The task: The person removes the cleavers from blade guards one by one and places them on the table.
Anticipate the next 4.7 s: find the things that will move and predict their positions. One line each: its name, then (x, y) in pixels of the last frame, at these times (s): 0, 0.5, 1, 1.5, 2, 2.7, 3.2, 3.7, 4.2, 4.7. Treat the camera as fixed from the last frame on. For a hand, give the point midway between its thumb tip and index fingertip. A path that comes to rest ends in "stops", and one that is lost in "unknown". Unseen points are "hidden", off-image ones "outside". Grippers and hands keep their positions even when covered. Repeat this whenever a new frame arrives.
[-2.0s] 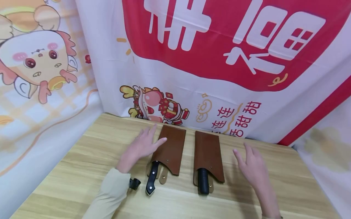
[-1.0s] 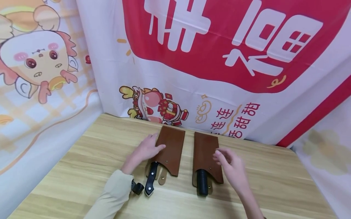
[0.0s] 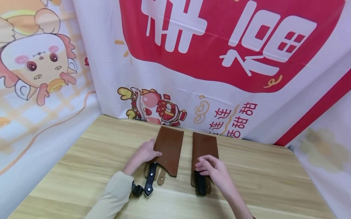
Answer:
brown leather blade guard: (168, 150) (169, 150) (168, 146) (166, 132) (161, 124) (161, 124) (163, 127) (165, 131) (168, 134) (168, 134)
silver cleaver with riveted black handle: (150, 178) (159, 181) (164, 176) (174, 163) (177, 153) (191, 147) (197, 149) (201, 150) (206, 152) (206, 152)
left hand: (156, 146) (158, 150) (161, 145) (161, 133) (155, 129) (162, 132) (167, 137) (171, 140) (174, 143) (174, 142)
right hand: (196, 158) (194, 160) (193, 160) (193, 161) (192, 161) (202, 153) (209, 151) stops

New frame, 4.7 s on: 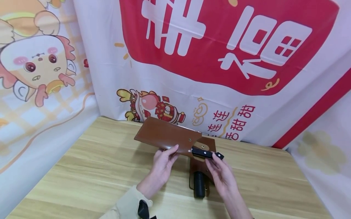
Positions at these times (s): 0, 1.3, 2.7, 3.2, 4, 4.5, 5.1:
brown leather blade guard: (167, 136) (161, 132) (151, 127) (148, 126) (144, 123) (140, 122) (136, 121)
silver cleaver with riveted black handle: (205, 154) (202, 149) (197, 140) (197, 139) (200, 136) (202, 134) (206, 134)
left hand: (172, 144) (166, 139) (156, 132) (153, 131) (149, 128) (145, 127) (141, 125)
right hand: (210, 153) (217, 151) (226, 149) (229, 149) (237, 148) (242, 147) (247, 147)

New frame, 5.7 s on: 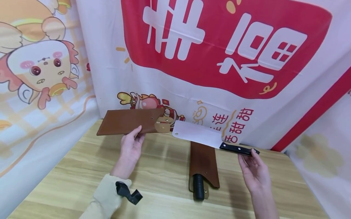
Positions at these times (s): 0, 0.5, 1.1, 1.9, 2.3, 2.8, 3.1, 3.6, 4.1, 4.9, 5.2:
brown leather blade guard: (131, 122) (126, 120) (162, 130) (154, 132) (159, 135) (161, 132) (161, 133) (157, 135) (156, 140) (155, 146) (155, 147)
silver cleaver with riveted black handle: (207, 137) (204, 135) (199, 131) (180, 142) (183, 150) (196, 146) (198, 145) (193, 147) (187, 152) (181, 157) (180, 159)
left hand: (137, 125) (135, 126) (152, 132) (148, 128) (153, 131) (151, 129) (151, 130) (148, 130) (146, 136) (147, 141) (147, 142)

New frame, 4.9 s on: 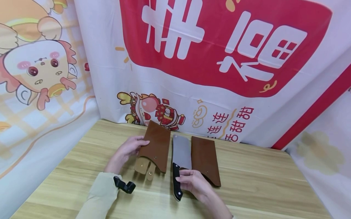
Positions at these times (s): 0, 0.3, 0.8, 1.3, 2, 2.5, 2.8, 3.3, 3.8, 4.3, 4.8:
left hand: (147, 141) (147, 142) (146, 144) (142, 144) (140, 141) (149, 138) (159, 138) (171, 145) (176, 149) (180, 153) (184, 159)
right hand: (173, 176) (172, 177) (171, 179) (170, 177) (176, 174) (188, 167) (193, 165) (200, 164) (202, 166) (205, 166) (205, 170)

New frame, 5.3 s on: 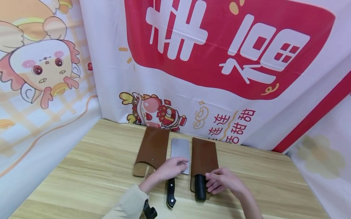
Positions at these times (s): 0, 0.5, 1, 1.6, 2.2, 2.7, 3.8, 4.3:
brown leather blade guard: (205, 160) (205, 160) (205, 160) (206, 161) (203, 153) (197, 143) (185, 137) (183, 134)
black cleaver with ribbed handle: (200, 187) (200, 187) (200, 187) (202, 187) (203, 182) (207, 172) (214, 156) (215, 152)
left hand: (186, 163) (187, 165) (191, 162) (191, 161) (190, 155) (186, 146) (174, 136) (174, 136)
right hand: (202, 177) (201, 180) (200, 184) (197, 187) (199, 184) (201, 173) (214, 155) (220, 154)

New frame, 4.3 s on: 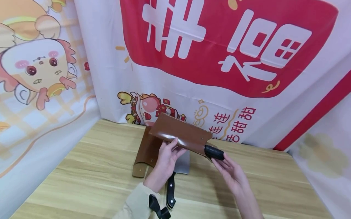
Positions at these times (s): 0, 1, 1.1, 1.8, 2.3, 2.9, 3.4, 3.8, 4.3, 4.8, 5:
brown leather blade guard: (182, 134) (186, 136) (184, 135) (177, 130) (172, 128) (164, 124) (165, 124) (163, 122) (161, 121) (156, 120) (155, 120)
black cleaver with ribbed handle: (214, 153) (221, 153) (219, 152) (216, 146) (214, 143) (211, 139) (211, 141) (215, 138) (216, 139) (221, 138) (226, 136)
left hand: (173, 136) (179, 140) (176, 138) (169, 134) (164, 131) (157, 128) (157, 129) (154, 126) (151, 125) (146, 125) (146, 125)
right hand: (220, 153) (223, 153) (226, 153) (231, 150) (233, 149) (236, 149) (232, 151) (239, 150) (244, 151) (252, 151) (256, 151)

